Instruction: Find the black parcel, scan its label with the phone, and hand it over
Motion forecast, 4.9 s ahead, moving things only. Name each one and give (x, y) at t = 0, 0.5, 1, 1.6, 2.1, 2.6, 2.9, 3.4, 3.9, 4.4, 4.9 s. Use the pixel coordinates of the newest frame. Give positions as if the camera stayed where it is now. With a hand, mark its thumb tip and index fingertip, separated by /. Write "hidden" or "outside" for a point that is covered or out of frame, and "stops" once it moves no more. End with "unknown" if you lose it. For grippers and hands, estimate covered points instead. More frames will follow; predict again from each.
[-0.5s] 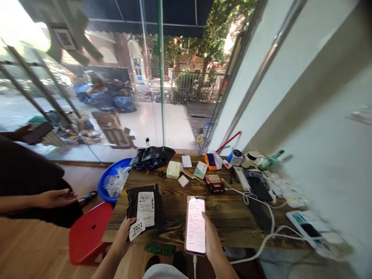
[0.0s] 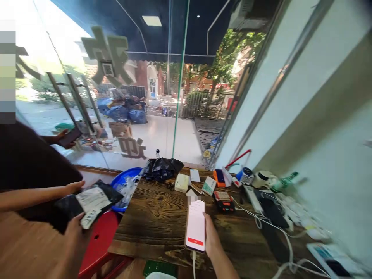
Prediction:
black parcel with white label: (129, 189) (100, 160) hidden hidden hidden hidden hidden hidden hidden hidden hidden
smartphone with charging cable: (196, 225) (194, 224) (193, 230) (193, 232) stops
right hand: (201, 212)/(195, 217) (196, 212)/(194, 212) (198, 243)/(194, 216) (198, 246)/(194, 218) (197, 247)/(195, 217) (195, 249)/(195, 218) (194, 246)/(194, 218) (197, 246)/(194, 217) (199, 243)/(196, 217) (203, 230)/(199, 221) (202, 236)/(198, 221)

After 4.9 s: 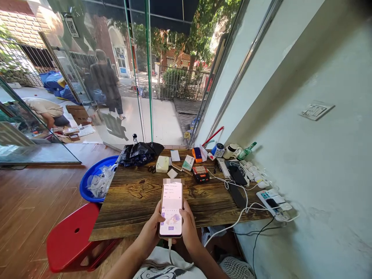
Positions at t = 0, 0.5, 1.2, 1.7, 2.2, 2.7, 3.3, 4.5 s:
right hand: (179, 209)/(176, 196) (176, 211)/(175, 197) (177, 211)/(177, 195) (175, 218)/(176, 194) (174, 215)/(177, 194) (177, 220)/(176, 196) (180, 213)/(175, 197) (178, 206)/(173, 195)

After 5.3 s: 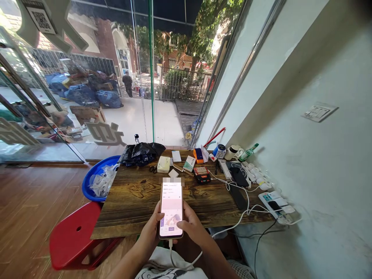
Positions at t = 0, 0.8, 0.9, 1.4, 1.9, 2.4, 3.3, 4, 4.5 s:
left hand: (166, 212)/(166, 196) (168, 218)/(168, 196) (169, 216)/(169, 197) (169, 213)/(167, 197) (165, 213)/(166, 196) (164, 212)/(166, 196) (165, 213)/(166, 197) (162, 206)/(162, 193) (167, 201)/(170, 196)
right hand: (178, 223)/(171, 201) (177, 220)/(171, 200) (177, 220)/(171, 200) (178, 213)/(171, 200) (173, 225)/(170, 201) (186, 208)/(184, 187) (177, 206)/(172, 180) (183, 218)/(180, 197) (177, 219)/(183, 196)

